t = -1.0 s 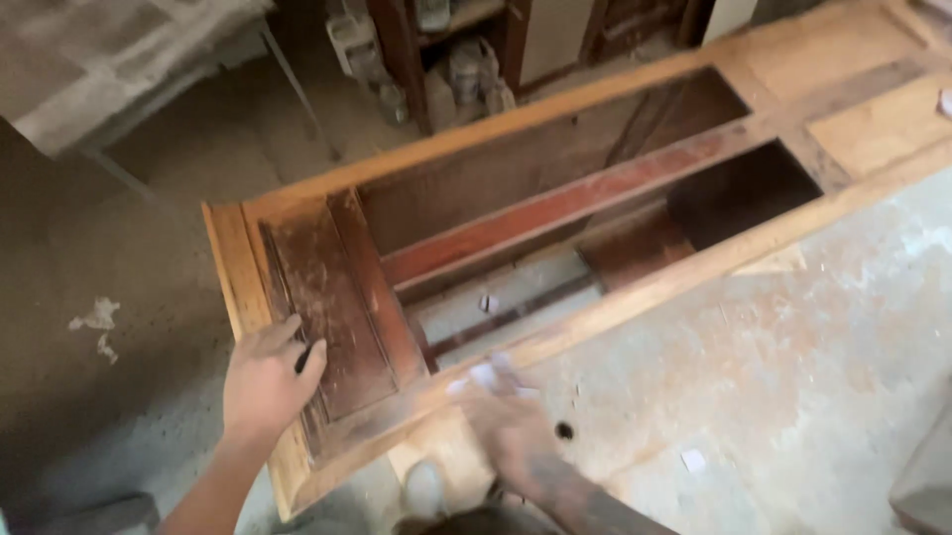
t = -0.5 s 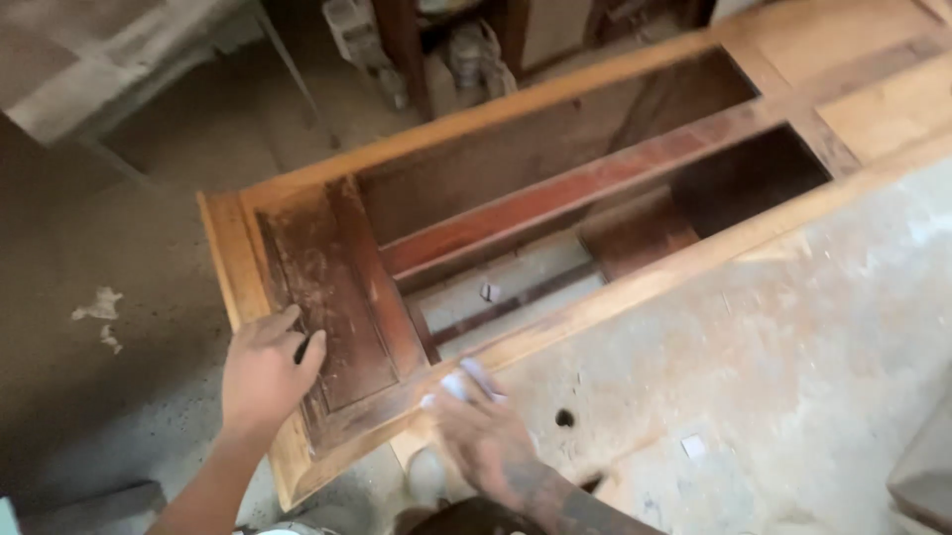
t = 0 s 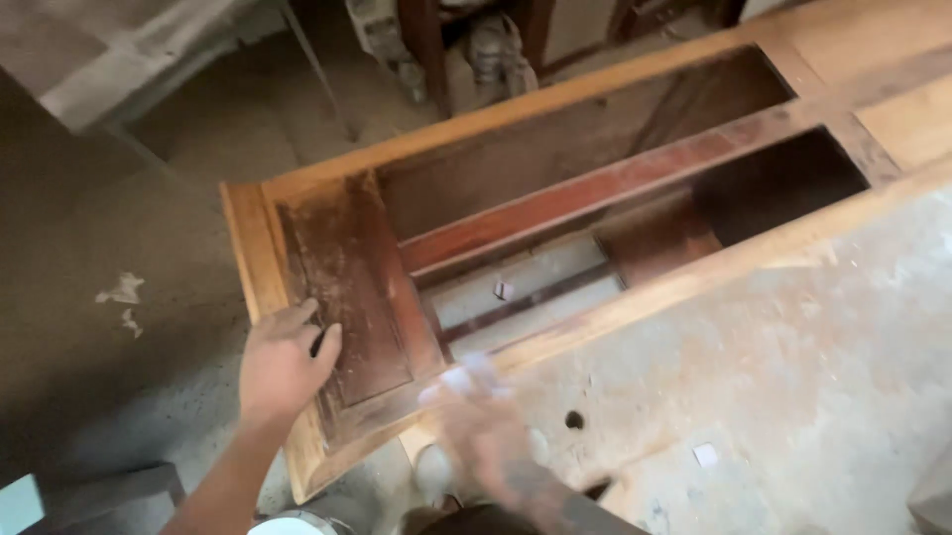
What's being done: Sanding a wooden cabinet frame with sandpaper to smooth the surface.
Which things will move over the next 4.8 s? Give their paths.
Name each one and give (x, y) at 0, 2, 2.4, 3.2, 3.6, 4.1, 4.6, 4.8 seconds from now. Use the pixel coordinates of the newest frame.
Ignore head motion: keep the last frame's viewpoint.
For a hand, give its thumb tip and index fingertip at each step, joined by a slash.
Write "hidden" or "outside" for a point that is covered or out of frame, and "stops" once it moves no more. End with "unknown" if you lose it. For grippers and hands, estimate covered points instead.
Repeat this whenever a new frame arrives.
small folded piece of sandpaper: (466, 379) hidden (622, 341) (538, 360) (529, 369) (574, 339) (490, 385) (468, 383)
left hand: (337, 333)/(318, 341) (444, 440)/(440, 402) (327, 364)/(323, 365) (332, 332)/(315, 321) (330, 328)/(312, 326) (285, 314)/(259, 322) (265, 284)/(280, 328) (263, 290)/(270, 329)
right hand: (466, 413)/(465, 398) (701, 406)/(696, 386) (610, 364)/(577, 333) (530, 380)/(503, 365) (524, 383)/(502, 369) (586, 356)/(557, 344) (512, 373)/(493, 375) (490, 376)/(462, 384)

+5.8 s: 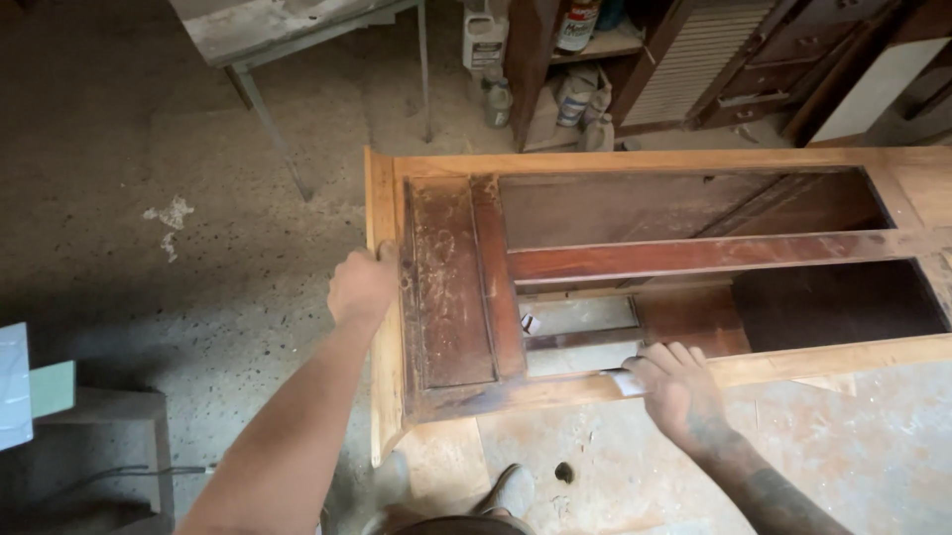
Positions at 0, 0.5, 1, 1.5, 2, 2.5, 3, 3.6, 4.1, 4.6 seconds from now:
small folded piece of sandpaper: (626, 382) (593, 389) (530, 406) (482, 407) (511, 403) (551, 397) (562, 400) (600, 393) (682, 383) (664, 378)
right hand: (642, 374)/(623, 373) (608, 390)/(574, 382) (557, 405)/(526, 385) (524, 415)/(494, 390) (540, 403)/(519, 390) (581, 399)/(555, 387) (594, 409)/(572, 394) (619, 409)/(578, 390) (687, 389)/(667, 373) (676, 392)/(656, 372)

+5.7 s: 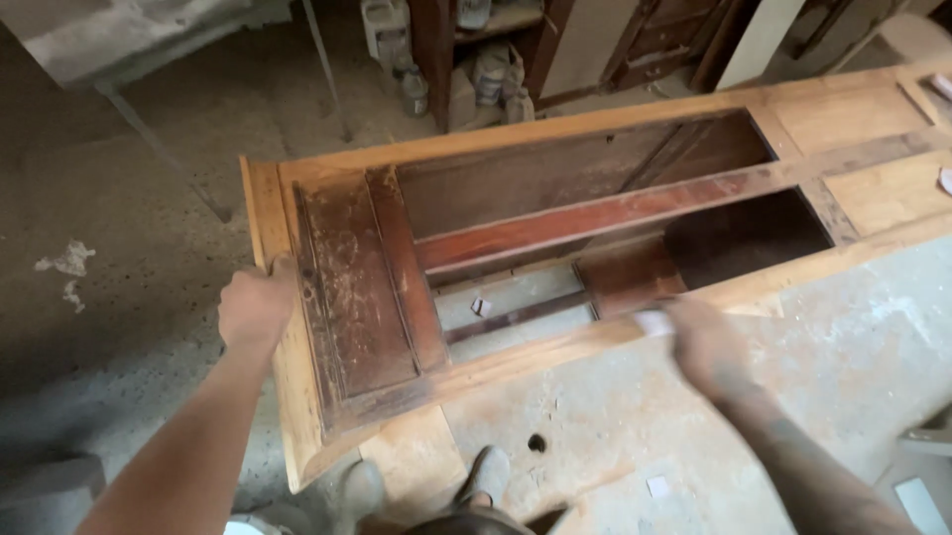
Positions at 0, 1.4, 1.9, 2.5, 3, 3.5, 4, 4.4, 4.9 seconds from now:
small folded piece of sandpaper: (653, 322) (587, 348) (697, 309) (454, 405) (477, 462) (439, 400) (409, 400) (372, 417) (417, 403)
left hand: (292, 257)/(272, 289) (293, 256)/(270, 290) (285, 256)/(266, 291) (280, 254)/(282, 282) (303, 255)/(300, 276) stops
right hand: (677, 328)/(664, 320) (606, 353)/(593, 344) (708, 322)/(693, 299) (465, 431)/(447, 380) (488, 445)/(498, 454) (429, 430)/(429, 391) (396, 413)/(397, 387) (376, 421)/(374, 397) (404, 411)/(401, 387)

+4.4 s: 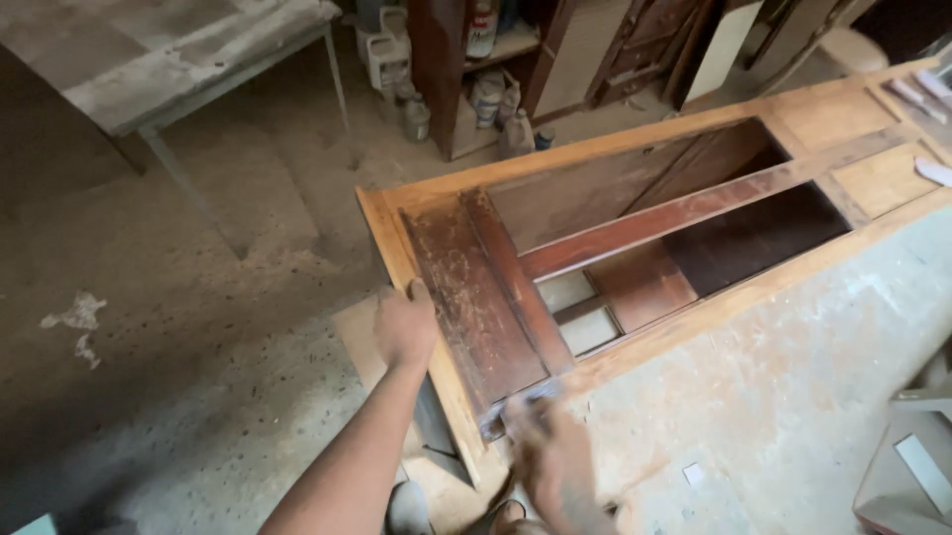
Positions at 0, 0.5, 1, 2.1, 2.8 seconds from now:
small folded piece of sandpaper: (519, 415) (563, 396) (556, 389) (550, 402) (538, 404)
right hand: (524, 418)/(518, 397) (552, 405)/(543, 384) (535, 412)/(534, 388) (546, 426)/(523, 408) (538, 433)/(521, 413)

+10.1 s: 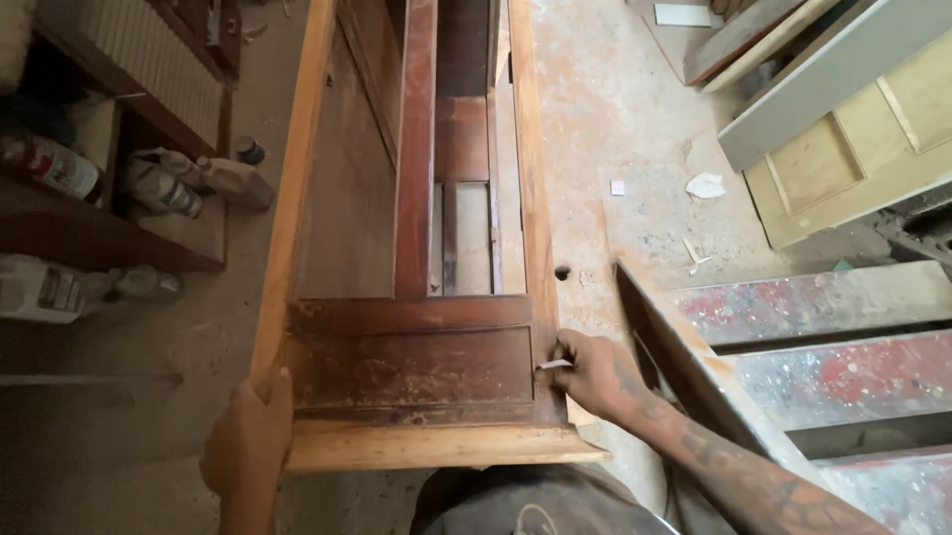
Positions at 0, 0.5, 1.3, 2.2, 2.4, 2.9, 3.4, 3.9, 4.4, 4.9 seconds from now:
small folded piece of sandpaper: (555, 364) (558, 379) (557, 357) (551, 330) (554, 357) (556, 342) (544, 304) (570, 374) (566, 342) (574, 376)
right hand: (556, 378)/(558, 376) (554, 401)/(550, 395) (540, 371)/(561, 371) (533, 326)/(560, 344) (537, 340)/(567, 359) (542, 352)/(571, 349) (531, 307)/(560, 316) (550, 376)/(589, 372) (556, 352)/(581, 357) (554, 374)/(583, 380)

